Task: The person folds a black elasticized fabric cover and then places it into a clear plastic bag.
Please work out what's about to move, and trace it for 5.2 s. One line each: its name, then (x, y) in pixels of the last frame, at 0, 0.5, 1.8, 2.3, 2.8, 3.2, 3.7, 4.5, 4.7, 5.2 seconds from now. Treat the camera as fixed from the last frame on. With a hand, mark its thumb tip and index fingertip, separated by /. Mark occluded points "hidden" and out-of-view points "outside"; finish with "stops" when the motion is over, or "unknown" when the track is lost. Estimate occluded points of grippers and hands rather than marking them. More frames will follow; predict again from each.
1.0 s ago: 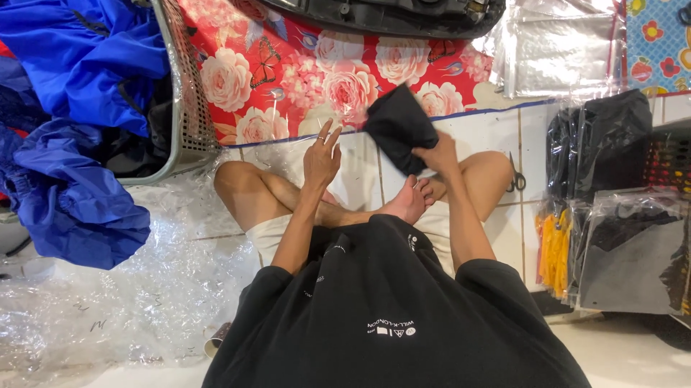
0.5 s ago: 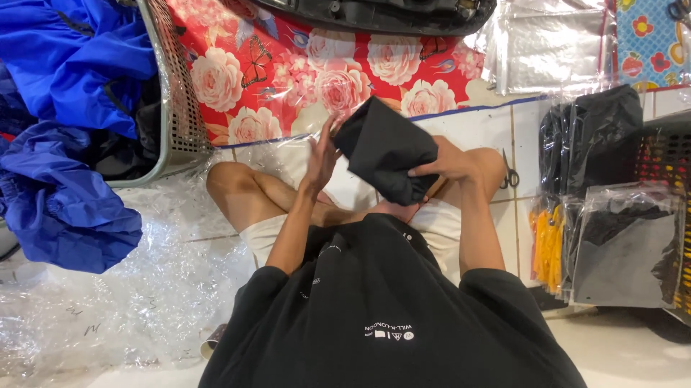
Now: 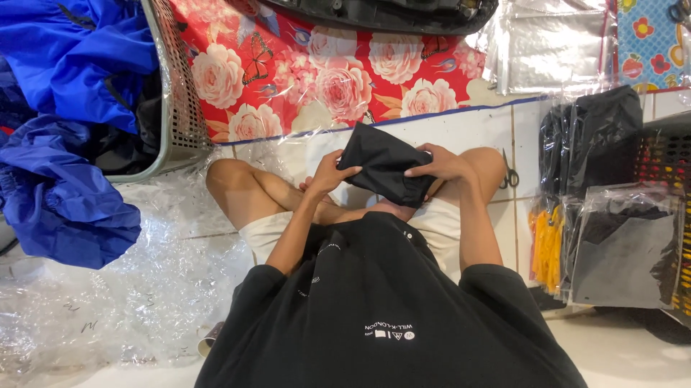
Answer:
black elasticized fabric cover: (385, 164) (384, 142) (390, 155) (409, 135) (400, 108) (390, 120) (395, 110) (387, 118) (385, 118) (356, 134)
clear plastic bag: (294, 160) (294, 159) (291, 160) (289, 115) (306, 89) (307, 89) (323, 73) (321, 74) (326, 76) (321, 105)
left hand: (359, 165)/(354, 155) (356, 149)/(348, 143) (362, 162)/(357, 139) (342, 135)/(342, 128) (335, 111)/(340, 112) (336, 113)/(336, 87) (339, 130)/(358, 96) (345, 132)/(366, 92) (350, 134)/(372, 99) (311, 122)/(323, 118)
right hand: (407, 173)/(415, 153) (407, 168)/(418, 134) (421, 161)/(422, 139) (440, 150)/(445, 138) (424, 127)/(430, 119) (413, 133)/(416, 128) (416, 127)/(423, 122) (401, 137)/(408, 133) (398, 137)/(404, 134) (374, 156)/(386, 155)

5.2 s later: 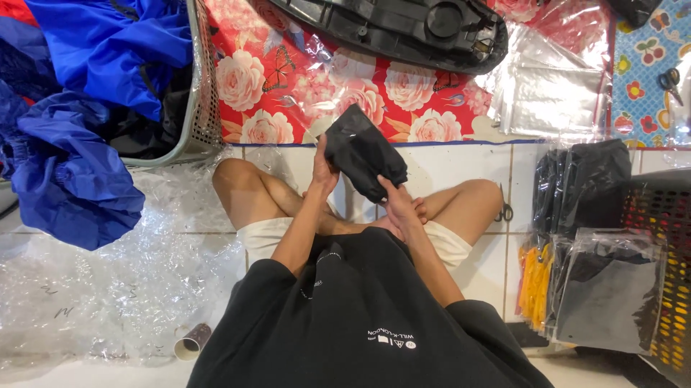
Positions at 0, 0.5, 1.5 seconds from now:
left hand: (323, 135)/(333, 133) (357, 146)/(344, 144) (348, 154)/(348, 159)
right hand: (379, 174)/(388, 175) (369, 178)/(398, 190) (371, 174)/(372, 172)

